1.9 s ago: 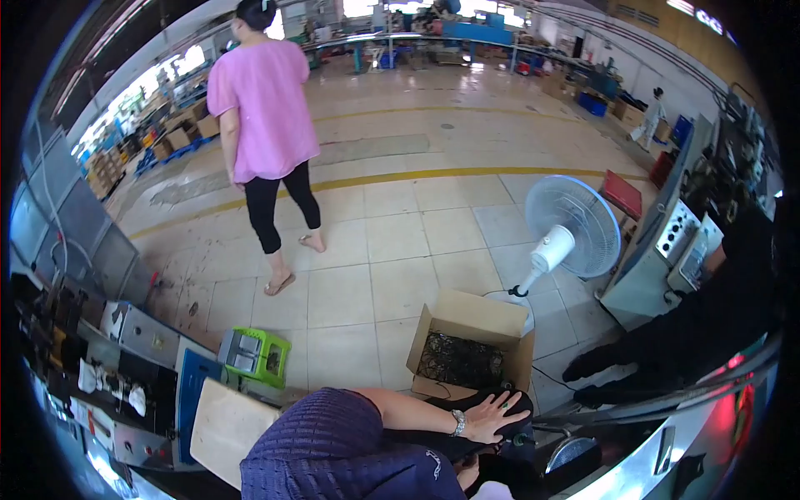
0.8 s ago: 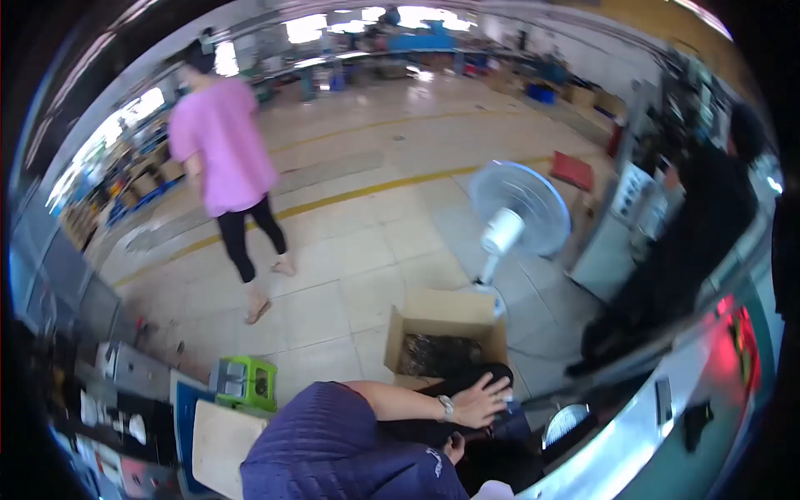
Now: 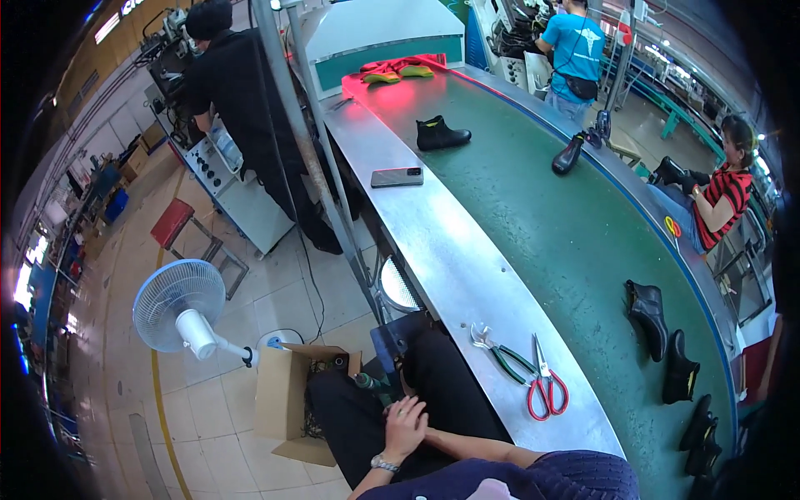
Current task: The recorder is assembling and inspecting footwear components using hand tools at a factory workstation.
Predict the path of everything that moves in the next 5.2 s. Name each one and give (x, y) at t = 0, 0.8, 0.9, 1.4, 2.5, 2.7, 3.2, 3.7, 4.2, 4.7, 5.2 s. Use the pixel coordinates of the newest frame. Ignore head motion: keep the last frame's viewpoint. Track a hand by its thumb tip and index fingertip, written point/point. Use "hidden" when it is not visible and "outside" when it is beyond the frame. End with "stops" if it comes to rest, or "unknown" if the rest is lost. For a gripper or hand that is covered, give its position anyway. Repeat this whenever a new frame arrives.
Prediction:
right hand: (390, 420)/(384, 410) (408, 403)/(403, 409) (415, 401)/(410, 404) (425, 401)/(420, 400) (429, 401)/(425, 404) (425, 400)/(422, 404) (410, 402)/(407, 407) (408, 402)/(406, 407) (400, 409)/(399, 414) (393, 413)/(391, 416) (414, 398)/(413, 402)

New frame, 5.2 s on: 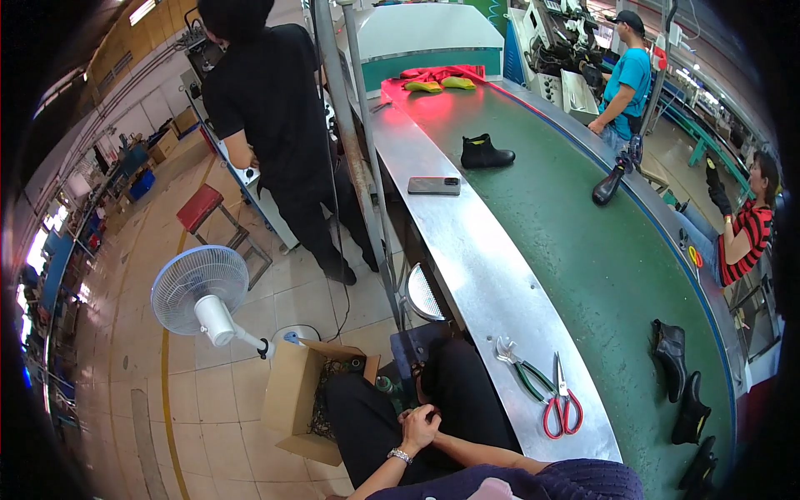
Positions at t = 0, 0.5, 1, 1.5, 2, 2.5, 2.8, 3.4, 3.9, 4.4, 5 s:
black ankle boot: (485, 154) (485, 154) (485, 154) (485, 154) (485, 154) (485, 154) (485, 154) (474, 164) (495, 193) (434, 361) (349, 408)
left hand: (439, 416)/(438, 407) (414, 400)/(415, 371) unknown
right hand: (422, 409)/(421, 413) (396, 424)/(395, 422) (394, 426)/(394, 424) (395, 425)/(395, 422) (402, 423)/(402, 422) (415, 344)/(411, 345) (458, 216)/(454, 216) (455, 159)/(464, 149) (506, 163)/(510, 173) (444, 309)/(460, 326) (515, 377)/(524, 351)

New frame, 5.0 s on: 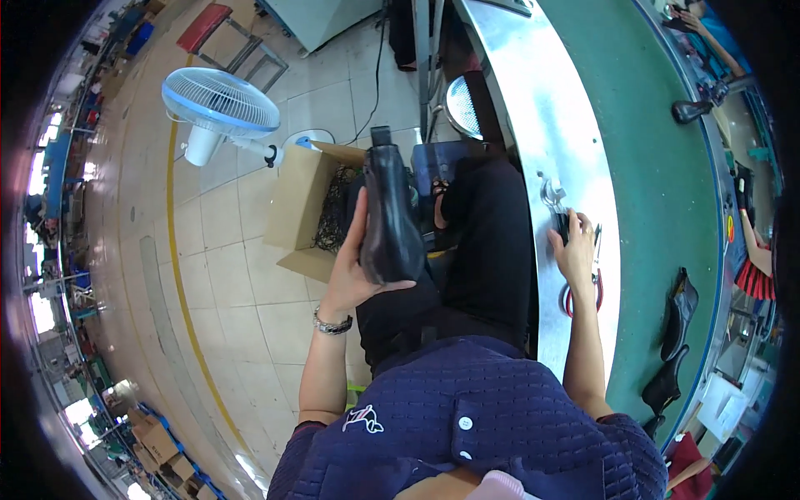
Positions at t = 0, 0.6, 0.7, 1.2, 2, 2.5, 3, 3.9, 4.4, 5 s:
black ankle boot: (391, 219) (398, 246) (409, 239) (419, 235) (427, 236) (432, 240) (443, 238) (441, 235) (434, 236) (426, 242)
green-handled lasting pliers: (559, 212) (552, 209) (533, 212) (442, 194) (442, 198) (452, 191) (444, 181) (406, 146) (542, 172) (554, 200)
left hand: (417, 286)/(362, 187) (406, 215)/(405, 206) (416, 204)/(413, 190) (409, 182)/(387, 169) (387, 174)/(388, 166) (384, 183)/(388, 170) (389, 187)/(397, 171) (387, 182)/(379, 173) (384, 181)/(392, 158) (380, 182)/(376, 155)
right hand: (556, 231)/(573, 207) (551, 202)/(542, 200) (528, 211)/(519, 198) (436, 197)/(432, 171) (436, 211)/(440, 174) (454, 209)/(442, 173) (460, 202)/(439, 162) (426, 180)/(398, 124) (535, 187)/(549, 153) (579, 302)/(590, 300)

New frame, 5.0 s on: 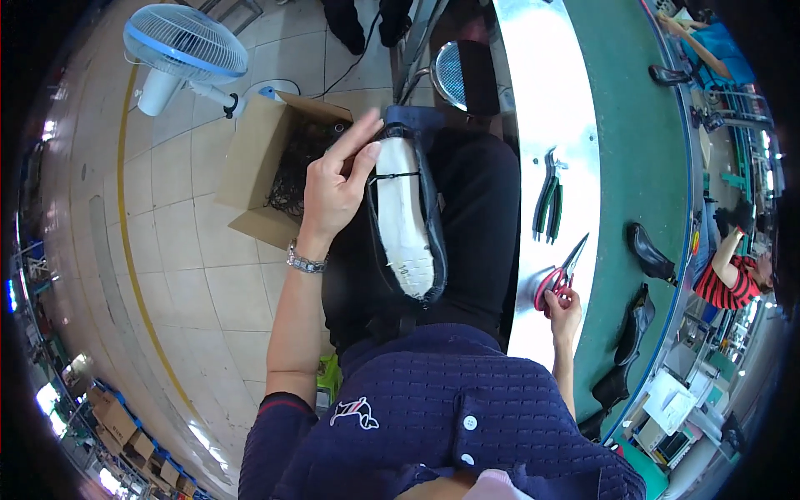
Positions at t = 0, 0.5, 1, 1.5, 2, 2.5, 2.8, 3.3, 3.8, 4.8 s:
black ankle boot: (406, 215) (419, 214) (412, 210) (404, 210) (431, 177) (440, 127) (431, 123) (441, 138) stops
green-handled lasting pliers: (549, 195) (549, 195) (549, 195) (549, 195) (549, 195) (564, 188) (545, 166) (517, 157) (522, 121) (507, 105)
red-handled scissors: (561, 276) (455, 265) (438, 262) (547, 259) (570, 267) stops
left hand: (373, 146)/(373, 114) (391, 175)/(390, 158) (374, 181)/(376, 174) (245, 172)/(234, 157) (482, 191)/(484, 151) (473, 108)/(459, 100) (462, 83)/(444, 83) (465, 170)/(471, 109) (468, 167)/(477, 121) (467, 162)/(472, 123)
right hand: (549, 292)/(558, 291) (494, 297)/(451, 292) (449, 265)/(448, 308) (537, 254)/(538, 254) (555, 210)/(571, 206) (554, 185)/(547, 180) (529, 172)/(526, 130) (509, 179)/(509, 137) (518, 144)/(516, 105) (506, 142)/(508, 95)

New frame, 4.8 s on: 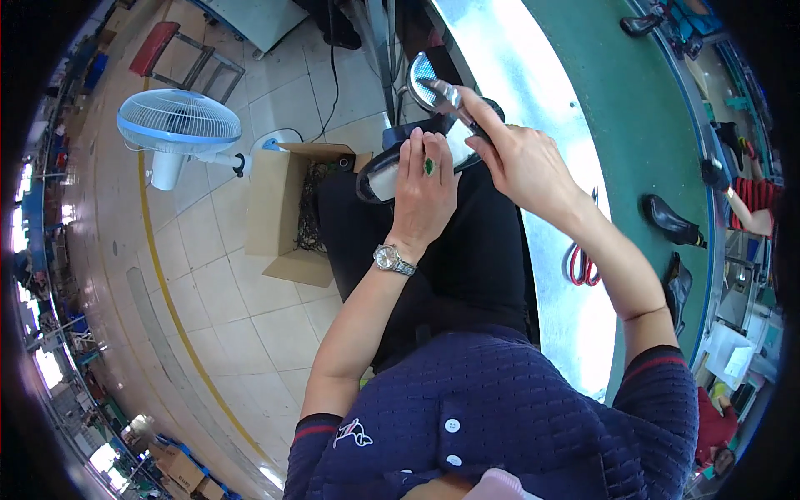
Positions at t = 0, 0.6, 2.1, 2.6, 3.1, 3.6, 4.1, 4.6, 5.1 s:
black ankle boot: (431, 152) (433, 149) (440, 146) (430, 169) (396, 215) (435, 213) (444, 214) stops
green-handled lasting pliers: (460, 110) (450, 108) (413, 149) (445, 137) (433, 239) (404, 255) (429, 258) (354, 201) (369, 196)
left hand: (454, 172)/(443, 135) (436, 178)/(417, 136) (414, 194)/(387, 153) (408, 209)/(371, 139) (353, 240)/(348, 232) (387, 263)/(382, 256) (373, 222)/(388, 192) (392, 217)/(384, 183) (394, 221)/(385, 184)
right hand: (478, 144)/(465, 97) (471, 153)/(452, 100) (437, 183)/(416, 124) (468, 163)/(454, 118) (449, 264)/(427, 221) (451, 265)/(401, 237) (464, 268)/(414, 243) (400, 199)/(334, 175) (411, 202)/(349, 177)

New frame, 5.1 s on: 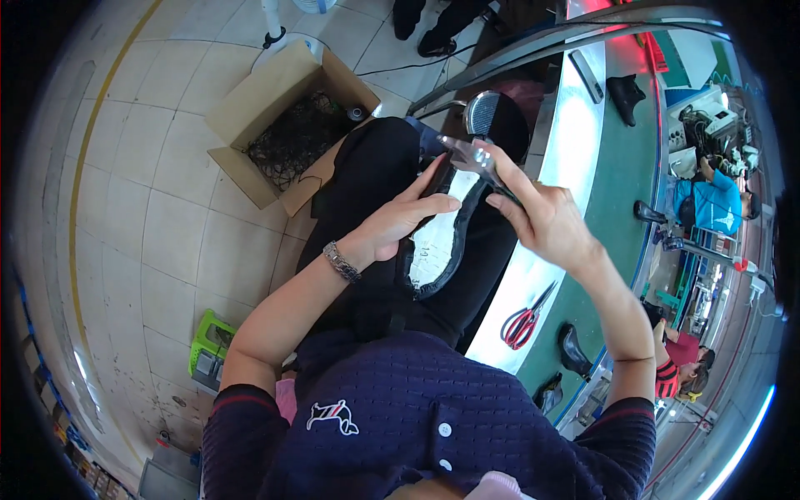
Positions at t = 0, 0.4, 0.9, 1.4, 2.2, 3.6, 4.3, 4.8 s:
black ankle boot: (446, 219) (447, 216) (444, 215) (452, 216) (449, 217) (440, 211) (449, 216) (582, 255)
green-handled lasting pliers: (485, 170) (470, 192) (479, 236) (461, 266) (450, 235) (422, 266) (547, 286) (585, 330)
left hand: (456, 201)/(442, 162) (454, 221)/(437, 166) (411, 197)/(429, 179) (423, 214)/(433, 190) (437, 250)/(436, 210) (416, 283)/(415, 253) (470, 232)/(455, 183) (544, 292)/(596, 214)
right hand: (494, 200)/(485, 143) (482, 218)/(470, 163) (498, 263)/(471, 215) (502, 267)/(450, 248) (469, 258)/(445, 207) (461, 286)/(409, 253) (561, 286)/(536, 272) (593, 319)/(574, 316)

